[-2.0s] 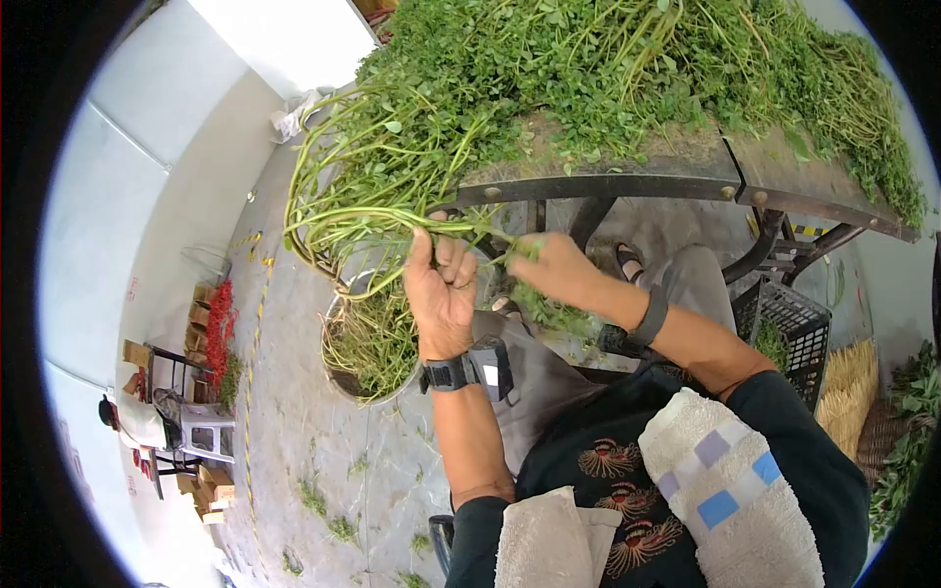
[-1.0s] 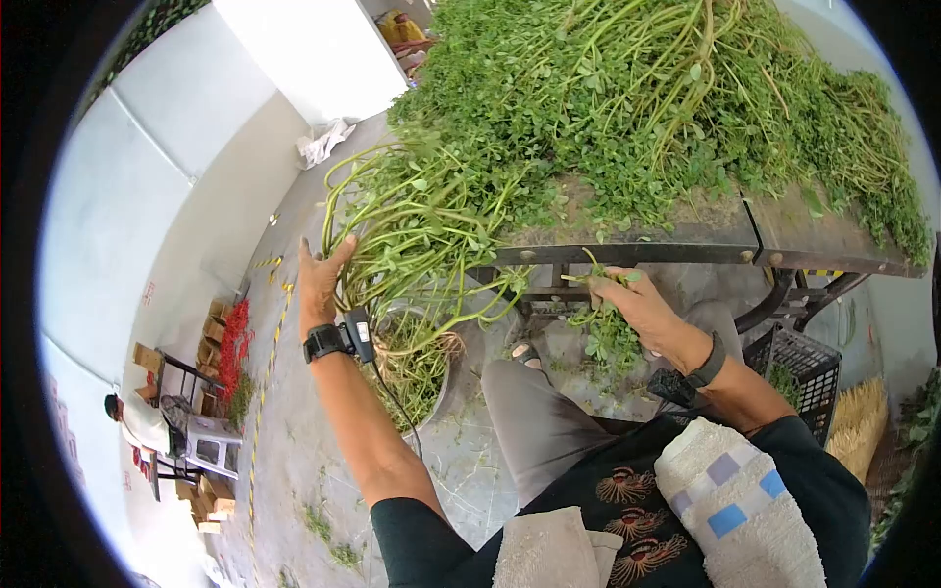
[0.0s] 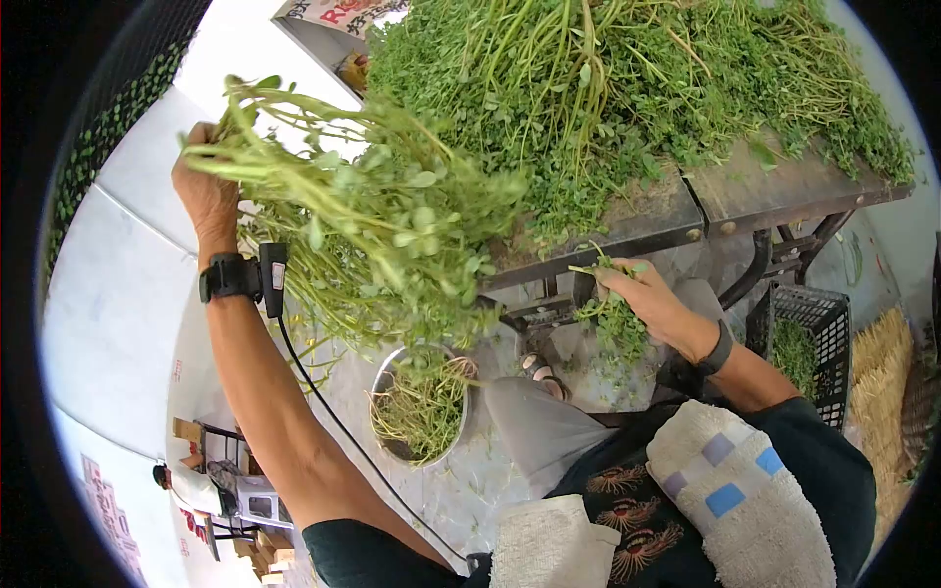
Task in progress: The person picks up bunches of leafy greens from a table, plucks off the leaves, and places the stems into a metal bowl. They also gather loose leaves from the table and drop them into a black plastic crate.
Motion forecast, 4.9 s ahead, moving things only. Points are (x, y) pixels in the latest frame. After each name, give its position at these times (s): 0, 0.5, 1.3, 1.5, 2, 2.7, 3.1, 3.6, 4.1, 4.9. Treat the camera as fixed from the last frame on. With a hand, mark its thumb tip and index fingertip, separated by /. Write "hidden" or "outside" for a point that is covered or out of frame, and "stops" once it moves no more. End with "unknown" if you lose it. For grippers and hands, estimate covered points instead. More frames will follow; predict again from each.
long-stemmed leafy plant with root: (360, 206) (459, 179) (451, 183) (443, 202) (401, 194) (405, 212) (414, 207) (418, 208) (419, 209) (425, 213)
large handful of leafy sprigs: (615, 320) (620, 284) (604, 272) (576, 245) (528, 243) (566, 210) (580, 228) (567, 246) (563, 255) (569, 290)
left hand: (227, 132)/(223, 137) (410, 149)/(392, 140) (417, 123)/(419, 130) (418, 135)/(433, 143) (445, 151)/(459, 166) (440, 179)/(458, 198) (437, 185)/(453, 202) (488, 172)/(480, 186) (492, 185)/(496, 193) unknown
right hand: (598, 273)/(602, 296) (604, 241)/(605, 245) (581, 236)/(581, 249) (544, 207)/(543, 209) (481, 203)/(501, 196) (541, 148)/(543, 157) (527, 193)/(540, 189) (526, 209)/(533, 201) (527, 222)/(544, 222) (535, 258)/(525, 248)

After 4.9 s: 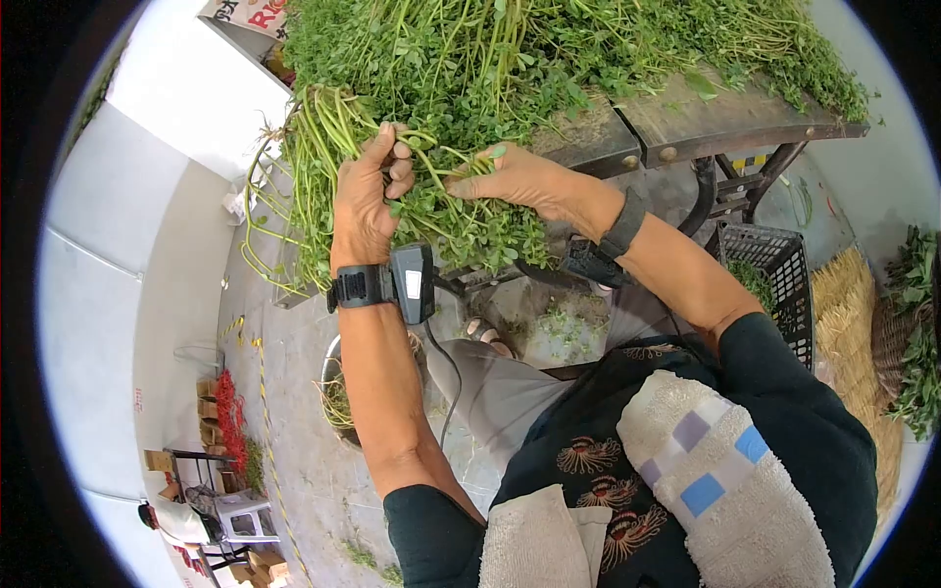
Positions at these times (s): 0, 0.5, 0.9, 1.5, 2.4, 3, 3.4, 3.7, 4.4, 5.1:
long-stemmed leafy plant with root: (329, 162) (333, 164) (316, 176) (315, 179) (328, 172) (326, 179) (324, 182) (328, 177) (340, 180) (336, 195)
large handful of leafy sprigs: (493, 223) (492, 174) (533, 187) (460, 204) (472, 205) (462, 219) (481, 202) (488, 218) (495, 220) (507, 193)
right hand: (449, 190)/(440, 185) (484, 114)/(479, 123) (488, 116)/(515, 154) (394, 179)/(419, 145) (440, 151)/(441, 157) (421, 175)/(418, 176) (456, 172)/(459, 180) (452, 172)/(457, 181) (447, 177)/(450, 180) (487, 139)/(483, 141)

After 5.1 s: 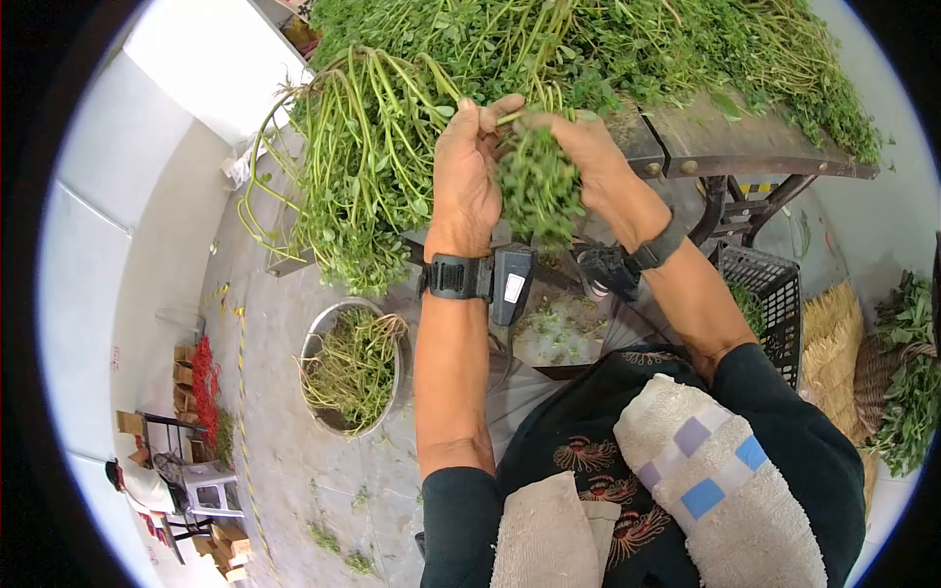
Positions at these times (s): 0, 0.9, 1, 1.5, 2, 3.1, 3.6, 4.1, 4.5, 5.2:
long-stemmed leafy plant with root: (360, 154) (356, 161) (347, 142) (342, 147) (341, 140) (358, 140) (359, 142) (361, 147) (362, 134) (353, 142)
large handful of leafy sprigs: (538, 179) (620, 153) (614, 173) (529, 252) (499, 191) (487, 211) (497, 203) (528, 233) (534, 303) (745, 319)
left hand: (464, 98)/(490, 128) (468, 103)/(480, 121) (397, 90)/(407, 106) (411, 123)/(383, 130) (411, 119)/(430, 124) (430, 126)/(462, 128) (445, 116)/(465, 125) (455, 117)/(458, 125) (418, 95)/(442, 103) (434, 124)/(403, 132)
right hand: (527, 121)/(521, 123) (652, 104)/(619, 95) (648, 90)/(617, 96) (484, 197)/(487, 204) (464, 135)/(468, 135) (448, 149)/(444, 150) (459, 146)/(478, 150) (482, 198)/(493, 194) (503, 277)/(495, 268) (777, 265)/(784, 271)

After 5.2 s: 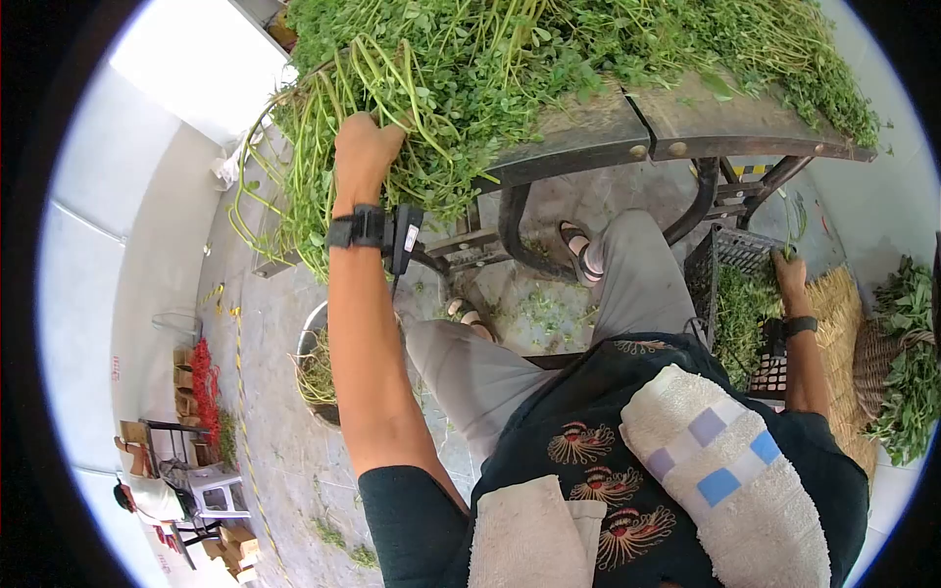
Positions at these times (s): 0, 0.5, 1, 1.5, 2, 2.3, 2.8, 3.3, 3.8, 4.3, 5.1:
long-stemmed leafy plant with root: (326, 140) (316, 128) (312, 145) (319, 154) (330, 155) (322, 148) (330, 147) (333, 149) (341, 147) stops
small handful of leafy sprigs: hidden hidden hidden hidden hidden hidden hidden hidden hidden (481, 194) (509, 186)
left hand: (407, 116)/(378, 126) (365, 106)/(363, 107) (382, 113)/(388, 126) (391, 118)/(402, 124) (393, 120)/(405, 122) (387, 106)/(402, 109) (408, 108)/(417, 116) (409, 109)/(421, 117) (399, 108)/(414, 111) (410, 117)/(418, 125) (396, 126)/(406, 134)
right hand: (773, 249)/(780, 255) (717, 200)/(712, 190) (380, 126)/(377, 129) (428, 130)/(430, 127) (422, 164)/(418, 181) (453, 130)/(442, 146) (440, 132)/(453, 148) (462, 143)/(444, 150) (447, 176)/(454, 169) (460, 163)/(473, 167) (509, 144)/(503, 143)

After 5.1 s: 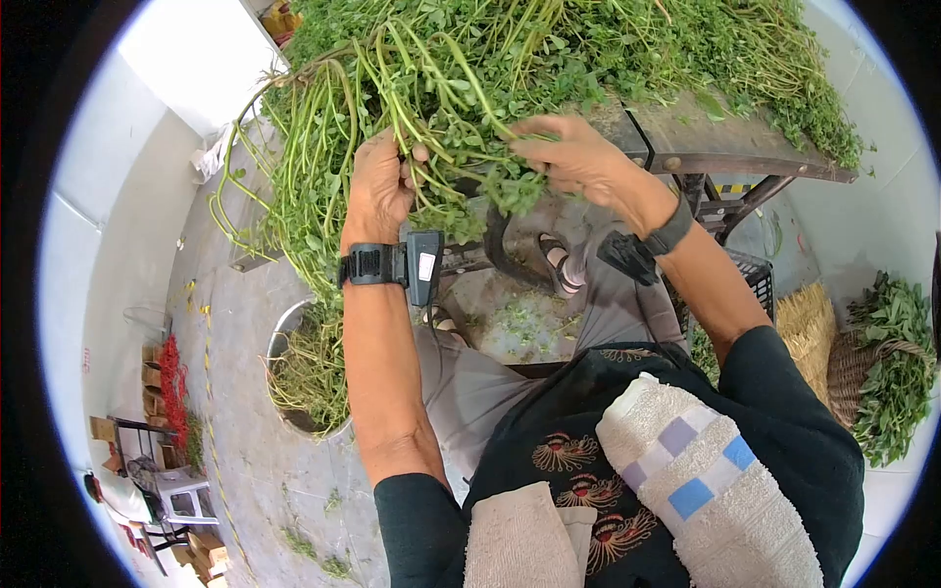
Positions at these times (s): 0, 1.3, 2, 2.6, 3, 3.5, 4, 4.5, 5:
long-stemmed leafy plant with root: (341, 140) (341, 140) (345, 138) (348, 142) (347, 149) (352, 151) (352, 151) (352, 151) (344, 160)
small handful of leafy sprigs: (515, 187) (491, 230) (481, 231) (495, 268) (511, 216) (499, 301) (574, 368) (717, 306) hidden
left hand: (403, 117)/(413, 126) (407, 121)/(419, 129) (440, 118)/(449, 131) (444, 123)/(450, 132) (494, 177)/(471, 147) (453, 241)/(471, 248) (485, 262)/(474, 278) (475, 215)/(435, 215) (438, 250)/(456, 254)
right hand: (520, 145)/(510, 144) (469, 201)/(462, 193) (444, 188)/(445, 201) (477, 250)/(478, 253) (497, 161)/(495, 196) (467, 267)/(490, 274) (568, 323)/(576, 318) (734, 258)/(740, 261) (565, 216)/(554, 208)

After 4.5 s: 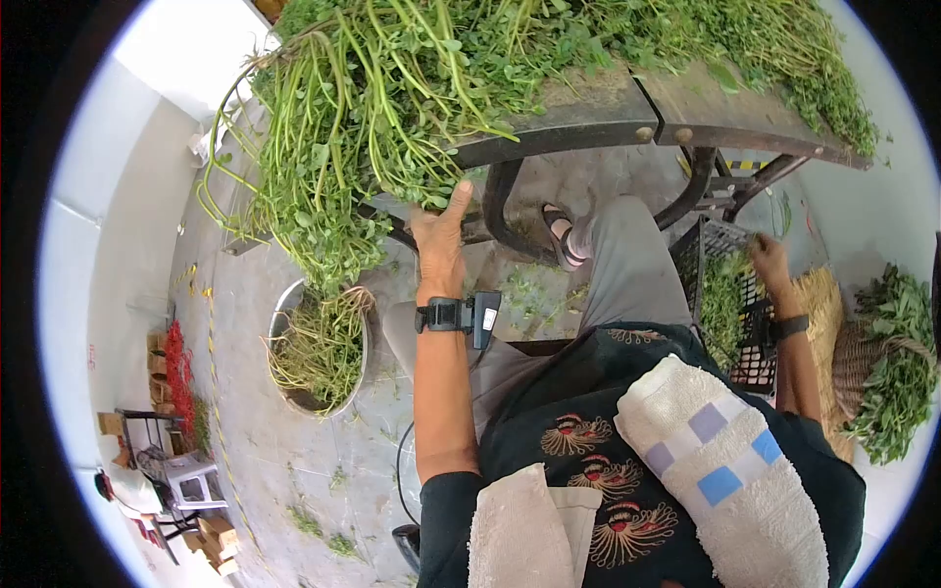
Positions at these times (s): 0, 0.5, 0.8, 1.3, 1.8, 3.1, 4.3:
long-stemmed leafy plant with root: (341, 125) (324, 135) (320, 137) (333, 129) (320, 136) (335, 132) (325, 134)
few leafy sprig tips: hidden (452, 257) (477, 253) (492, 241) hidden (467, 194) (461, 203)
left hand: (469, 188)/(429, 188) (427, 227)/(448, 230) (451, 221)/(477, 224) (477, 222)/(490, 236) (496, 229)/(482, 237) (411, 178)/(428, 180) (459, 204)/(459, 208)
right hand: (746, 238)/(751, 241) (567, 188)/(554, 180) (437, 165)/(431, 165) (453, 164)/(439, 165) (427, 208)/(437, 187) (477, 168)/(451, 152) (416, 180)/(428, 174)

